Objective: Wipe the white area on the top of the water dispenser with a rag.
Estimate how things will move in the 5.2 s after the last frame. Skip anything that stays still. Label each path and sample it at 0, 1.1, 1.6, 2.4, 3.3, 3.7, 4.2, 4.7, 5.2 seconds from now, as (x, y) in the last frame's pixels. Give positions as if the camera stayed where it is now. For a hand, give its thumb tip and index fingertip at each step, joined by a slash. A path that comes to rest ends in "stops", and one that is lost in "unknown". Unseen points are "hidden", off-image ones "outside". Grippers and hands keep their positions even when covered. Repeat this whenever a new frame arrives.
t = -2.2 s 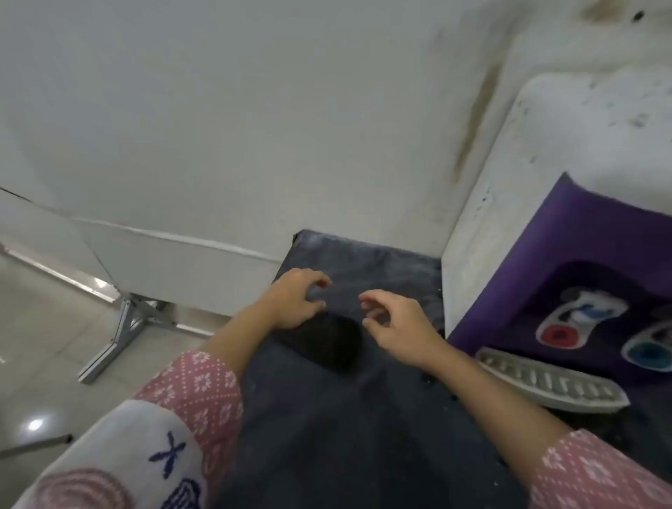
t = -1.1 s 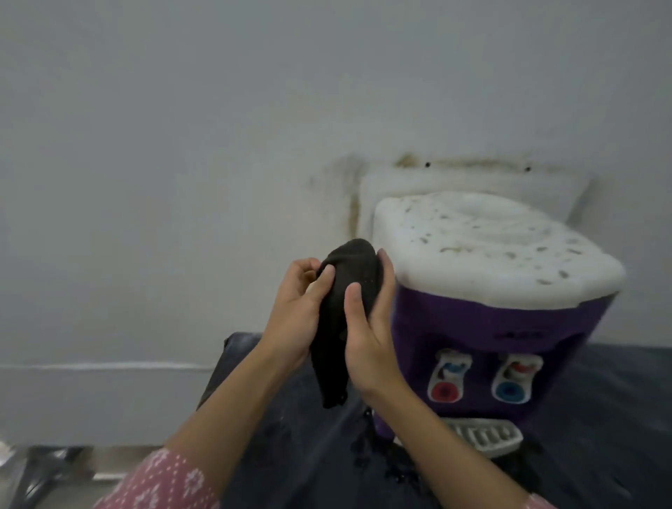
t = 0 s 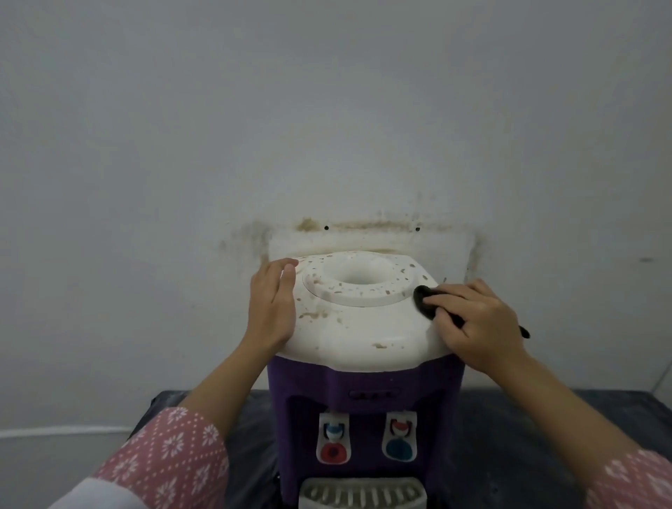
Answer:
black rag: (441, 307) (409, 312) (386, 280) (396, 303) (407, 265) (425, 286) (430, 281) (418, 269) (383, 317)
right hand: (438, 304)/(425, 303) (413, 306)/(402, 316) (391, 272)/(372, 264) (405, 303)/(382, 300) (412, 264)/(397, 256) (427, 278)/(414, 276) (412, 257)/(392, 256) (425, 263)/(406, 257) (395, 319)/(372, 309)

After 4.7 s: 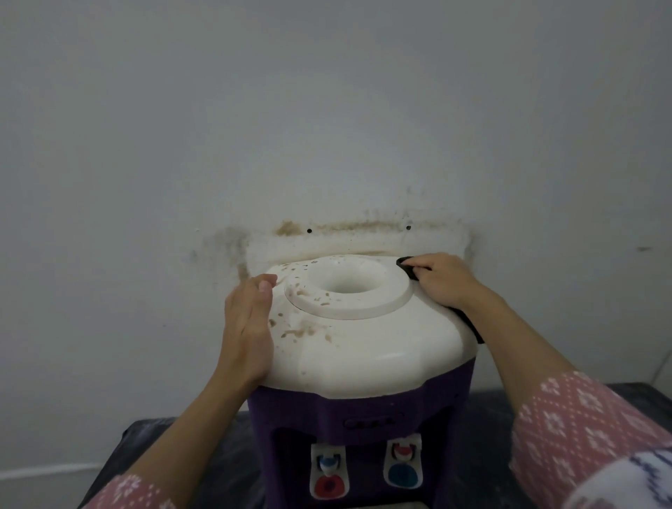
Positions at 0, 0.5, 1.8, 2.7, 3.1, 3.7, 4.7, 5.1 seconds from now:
black rag: (414, 273) (383, 334) (323, 297) (392, 335) (331, 365) (363, 343) (421, 295) (368, 329)
left hand: (256, 286)/(278, 277) (255, 285)/(280, 281) (254, 284)/(276, 279) (247, 296)/(275, 288) (246, 295)/(271, 288) (249, 296)/(275, 288) (247, 296)/(274, 290) (245, 302)/(259, 290)
right hand: (420, 265)/(398, 260) (393, 336)/(365, 325) (326, 293)/(304, 287) (398, 336)/(380, 322) (338, 374)/(318, 361) (368, 343)/(352, 336) (426, 289)/(409, 279) (377, 325)/(361, 316)

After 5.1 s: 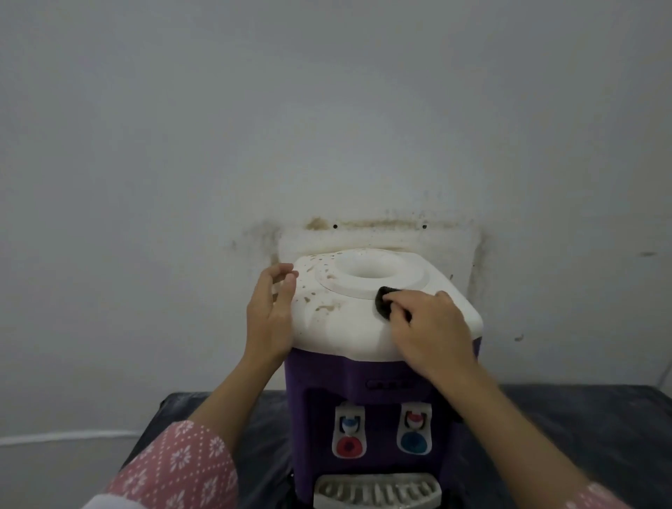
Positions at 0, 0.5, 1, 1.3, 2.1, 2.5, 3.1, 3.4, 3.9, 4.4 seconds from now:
black rag: (388, 304) (360, 304) (364, 338) (357, 294) (286, 324) (290, 337) (289, 286) (287, 296) (298, 282) (296, 285)
left hand: (290, 276)/(299, 269) (269, 288)/(271, 274) (351, 286)/(367, 287) (381, 304)/(359, 277) (303, 286)/(320, 269) (308, 294)/(330, 282) (306, 254)/(325, 249) (301, 260)/(320, 253) (315, 250)/(336, 251) (311, 254)/(333, 249)
right hand: (396, 301)/(383, 294) (368, 303)/(362, 306) (351, 298)/(359, 307) (394, 254)/(388, 258) (364, 257)/(357, 254) (372, 252)/(368, 249) stops

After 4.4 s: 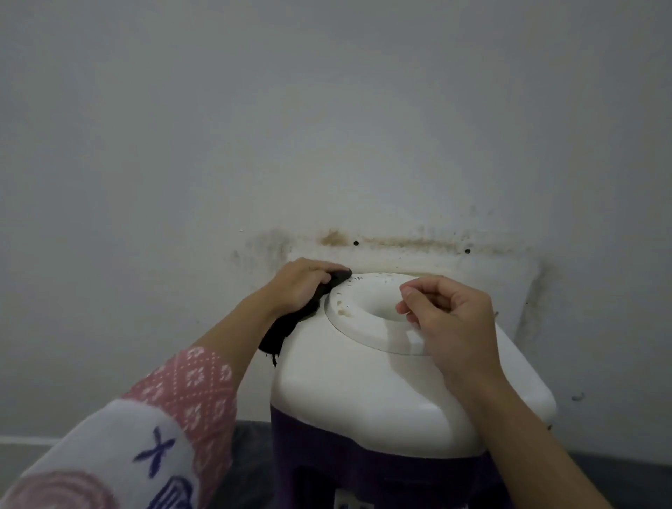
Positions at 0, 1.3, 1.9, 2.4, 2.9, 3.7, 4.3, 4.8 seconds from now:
black rag: (301, 314) (306, 321) (305, 344) (292, 320) (311, 306) (299, 308) (281, 346) (279, 370)
left hand: (323, 277)/(351, 272) (328, 278)/(357, 273) (314, 312)/(343, 296) (313, 276)/(338, 271) (334, 270)/(356, 266) (306, 269)/(326, 263) (297, 290)/(323, 283) (296, 308)/(324, 298)

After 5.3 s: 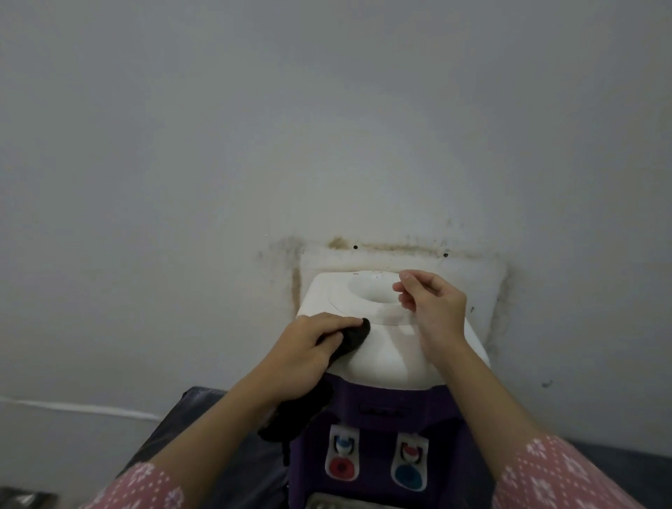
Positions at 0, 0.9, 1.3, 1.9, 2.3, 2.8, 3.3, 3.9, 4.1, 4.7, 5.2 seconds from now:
black rag: (326, 367) (385, 326) (361, 328) (343, 313) (328, 351) (454, 345) (425, 297) (441, 289) (427, 265) (376, 279) (457, 297)
left hand: (339, 327)/(366, 315) (301, 304)/(314, 294) (268, 312)/(275, 297) (242, 304)/(258, 316) (253, 275)/(279, 286) (307, 268)/(325, 274) (351, 273)/(352, 263) (347, 274)/(347, 262) (345, 273)/(345, 260) (338, 272)/(336, 260) (338, 275)/(338, 264)
right hand: (404, 272)/(400, 274) (392, 344)/(380, 314) (374, 338)/(354, 312) (319, 294)/(301, 294) (341, 348)/(312, 362) (446, 322)/(434, 338) (417, 292)/(409, 286) (430, 286)/(424, 284) (413, 259)/(406, 255) (359, 261)/(359, 274) (431, 271)/(438, 285)

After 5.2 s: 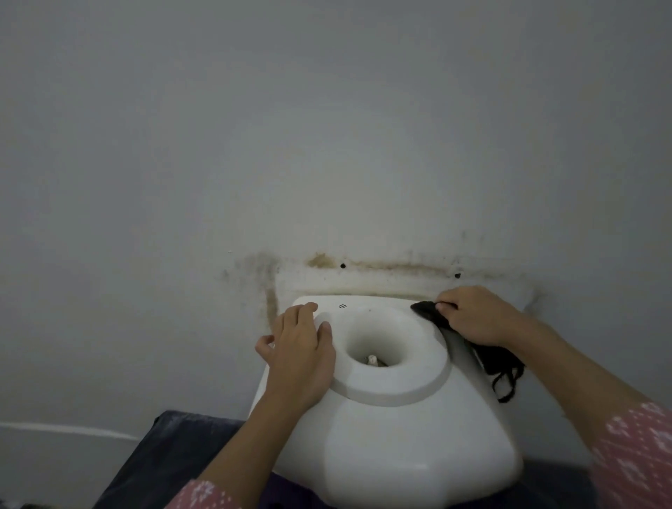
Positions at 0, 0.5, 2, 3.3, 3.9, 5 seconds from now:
black rag: (472, 338) (410, 321) (438, 325) (465, 364) (424, 389) (320, 397)
left hand: (318, 317)/(318, 297) (310, 311)/(313, 297) (303, 298)/(319, 296) (304, 300)/(320, 292) (228, 300)/(266, 292) (235, 327)/(265, 321)
right hand: (439, 301)/(447, 321) (397, 313)/(376, 309) (416, 298)/(400, 296) (462, 349)/(447, 332) (407, 398)/(408, 360) (273, 396)/(269, 382)

